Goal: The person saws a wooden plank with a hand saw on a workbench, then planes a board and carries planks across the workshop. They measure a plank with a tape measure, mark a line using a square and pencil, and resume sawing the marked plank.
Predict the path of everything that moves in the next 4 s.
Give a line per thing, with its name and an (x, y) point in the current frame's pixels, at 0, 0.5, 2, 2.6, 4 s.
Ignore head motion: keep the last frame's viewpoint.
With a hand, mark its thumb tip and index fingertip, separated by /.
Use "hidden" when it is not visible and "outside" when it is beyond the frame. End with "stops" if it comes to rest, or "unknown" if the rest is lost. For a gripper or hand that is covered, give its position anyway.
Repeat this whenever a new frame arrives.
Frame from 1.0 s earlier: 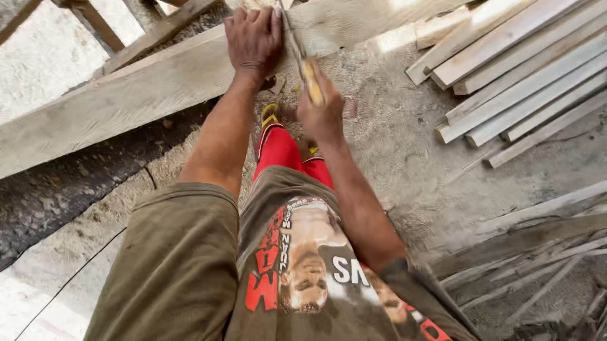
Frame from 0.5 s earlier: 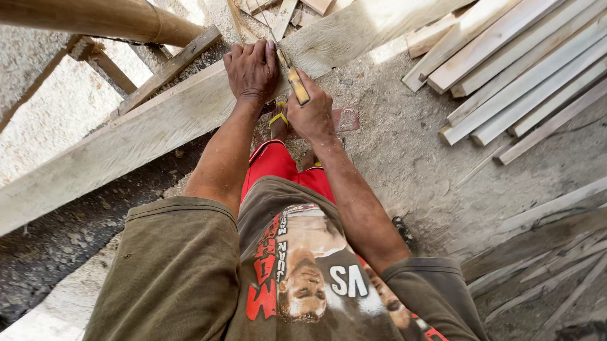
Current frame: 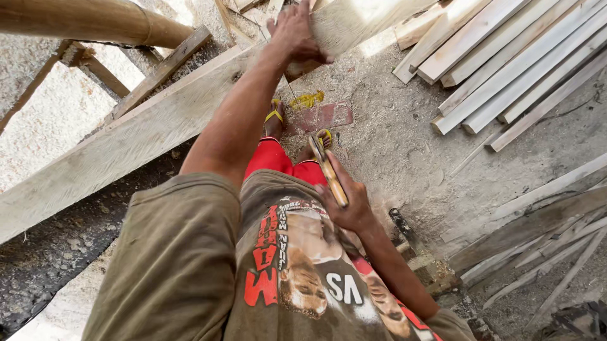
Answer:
hand saw with wooden handle: (319, 156) (352, 213) (346, 189) (321, 137) (413, 89)
short pale wooden plank section: (360, 19) (361, 18) (369, 7) (374, 2) outside
left hand: (330, 61)/(306, 6) (330, 66)/(300, 21) (336, 65)/(306, 30) (332, 64)/(307, 34) (355, 50)/(324, 64)
right hand: (320, 185)/(330, 147) (344, 220)/(351, 188) (350, 208)/(352, 176) (331, 175)/(337, 143) (413, 114)/(419, 94)

